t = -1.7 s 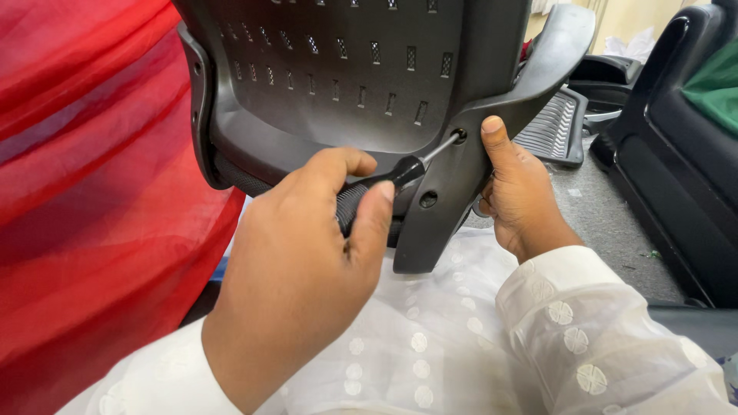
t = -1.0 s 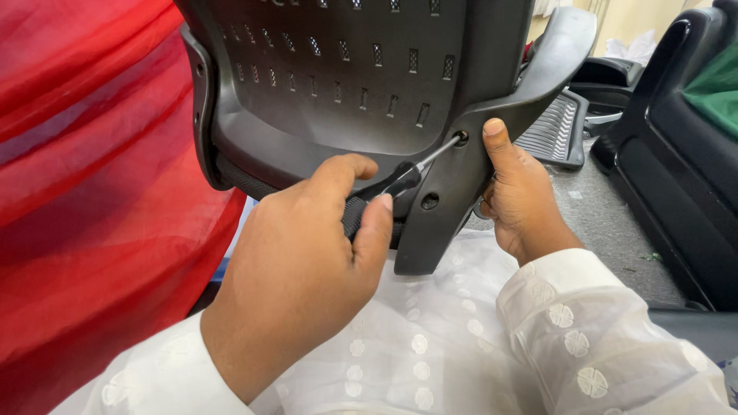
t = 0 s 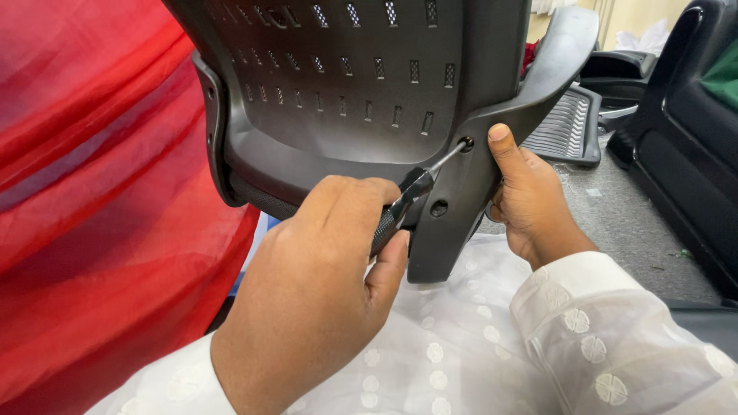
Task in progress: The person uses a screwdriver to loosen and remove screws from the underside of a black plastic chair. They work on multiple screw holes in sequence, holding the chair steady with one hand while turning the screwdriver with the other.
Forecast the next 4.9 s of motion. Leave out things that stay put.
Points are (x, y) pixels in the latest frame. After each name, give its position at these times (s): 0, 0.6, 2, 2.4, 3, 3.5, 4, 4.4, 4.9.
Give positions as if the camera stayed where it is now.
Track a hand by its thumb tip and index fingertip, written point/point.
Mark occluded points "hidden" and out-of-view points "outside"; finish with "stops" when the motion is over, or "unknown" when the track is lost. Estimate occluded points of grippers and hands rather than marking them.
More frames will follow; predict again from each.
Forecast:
black-handled screwdriver: (406, 196) (409, 206) (393, 187) (397, 192) (389, 188) (391, 203) (390, 199) (400, 206) (398, 204)
left hand: (398, 241)/(386, 204) (408, 262)/(378, 213) (378, 230)/(351, 200) (385, 217)/(365, 233) (377, 227)/(353, 198) (395, 242)/(359, 209) (368, 248)/(356, 214) (385, 218)/(380, 247) (387, 249)/(367, 216)

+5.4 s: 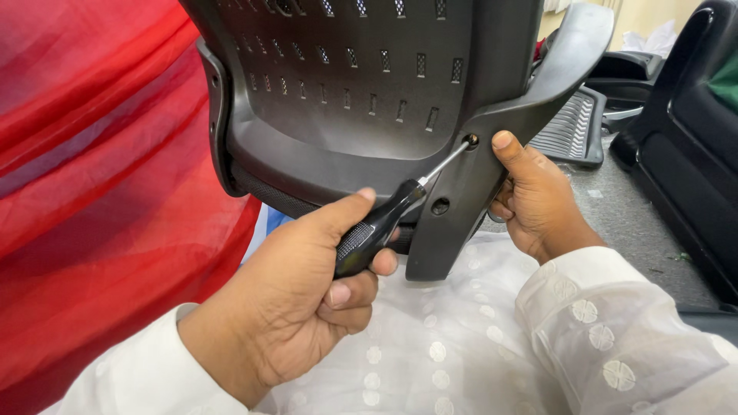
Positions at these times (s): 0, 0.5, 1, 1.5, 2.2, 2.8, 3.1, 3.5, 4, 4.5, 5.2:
black-handled screwdriver: (398, 203) (397, 202) (395, 202) (408, 214) (394, 201) (406, 202) (399, 198) (391, 194) (398, 197) (392, 206) (397, 199)
left hand: (364, 211)/(382, 236) (384, 235)/(367, 211) (379, 226)/(365, 227) (398, 245)/(370, 253) (381, 233)/(366, 228) (395, 233)/(382, 217) (385, 203)/(393, 212) (376, 242)/(358, 216) (384, 229)/(365, 225) (376, 242)/(365, 219) (382, 193)/(398, 210)

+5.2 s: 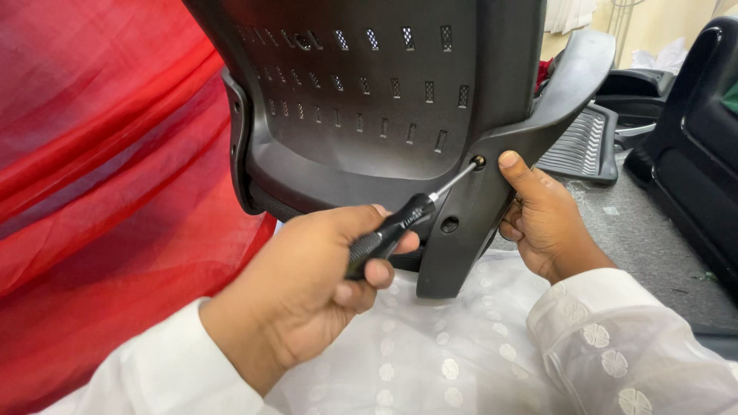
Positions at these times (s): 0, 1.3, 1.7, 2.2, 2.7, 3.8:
left hand: (394, 210)/(409, 226) (383, 235)/(381, 246) (388, 226)/(379, 211) (373, 208)/(393, 234) (387, 249)/(377, 229) (389, 244)/(394, 219)

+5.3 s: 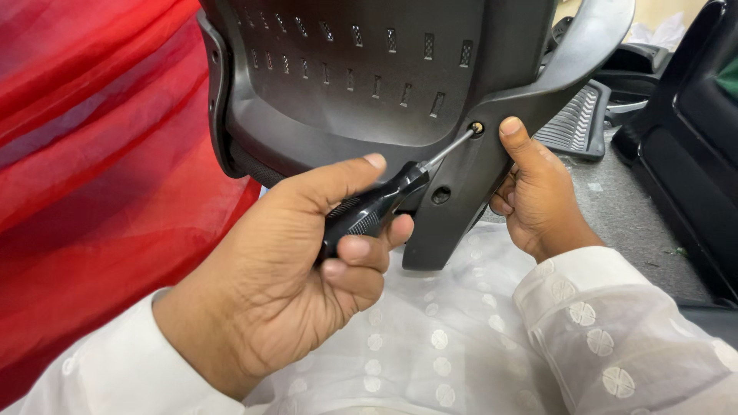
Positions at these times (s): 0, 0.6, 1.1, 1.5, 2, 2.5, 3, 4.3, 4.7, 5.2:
left hand: (383, 171)/(404, 201) (378, 207)/(381, 202) (384, 235)/(371, 210) (386, 188)/(389, 213) (388, 212)/(376, 185) (367, 203)/(376, 207) (371, 200)/(367, 202) (391, 228)/(386, 217) (369, 203)/(362, 210) (367, 232)/(357, 212)

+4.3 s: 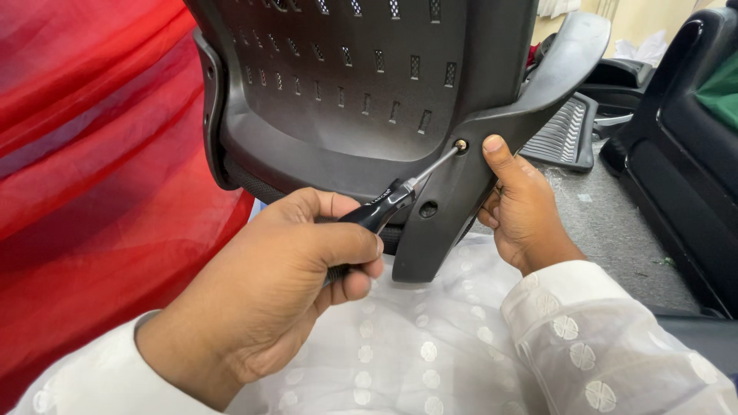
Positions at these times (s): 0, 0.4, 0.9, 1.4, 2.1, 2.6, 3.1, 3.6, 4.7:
black-handled screwdriver: (386, 204) (382, 197) (378, 208) (390, 213) (391, 211) (378, 204) (379, 216) (373, 197) (368, 206)
left hand: (378, 241)/(374, 230) (357, 216)/(351, 223) (356, 244)/(347, 225) (354, 211)/(380, 240) (378, 226)/(385, 238) (359, 234)/(343, 209) (340, 205)/(358, 228) (348, 223)/(330, 211) (322, 182)/(346, 217)

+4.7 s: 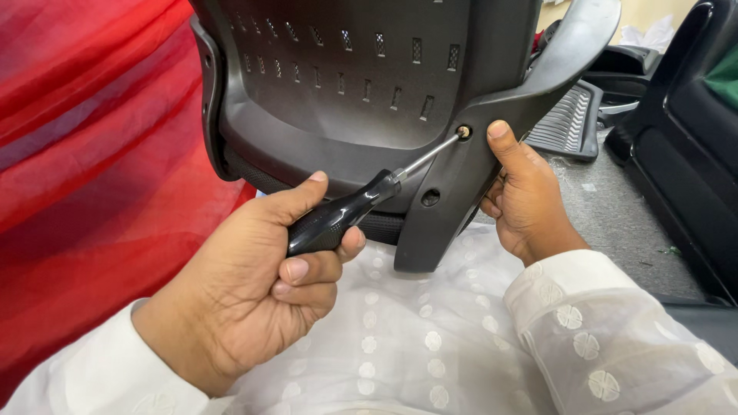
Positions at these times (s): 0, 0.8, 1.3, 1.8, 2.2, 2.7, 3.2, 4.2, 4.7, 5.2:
black-handled screwdriver: (369, 195) (378, 197) (382, 191) (382, 193) (385, 199) (386, 203) (388, 196) (382, 198) (377, 189) (377, 204)
left hand: (322, 171)/(347, 206) (326, 189)/(362, 217) (352, 220)/(350, 196) (343, 230)/(349, 218) (357, 223)/(330, 187) (378, 240)/(372, 224) (365, 200)/(364, 195) (353, 181)/(379, 208) (367, 224)/(349, 189) (335, 197)/(359, 224)

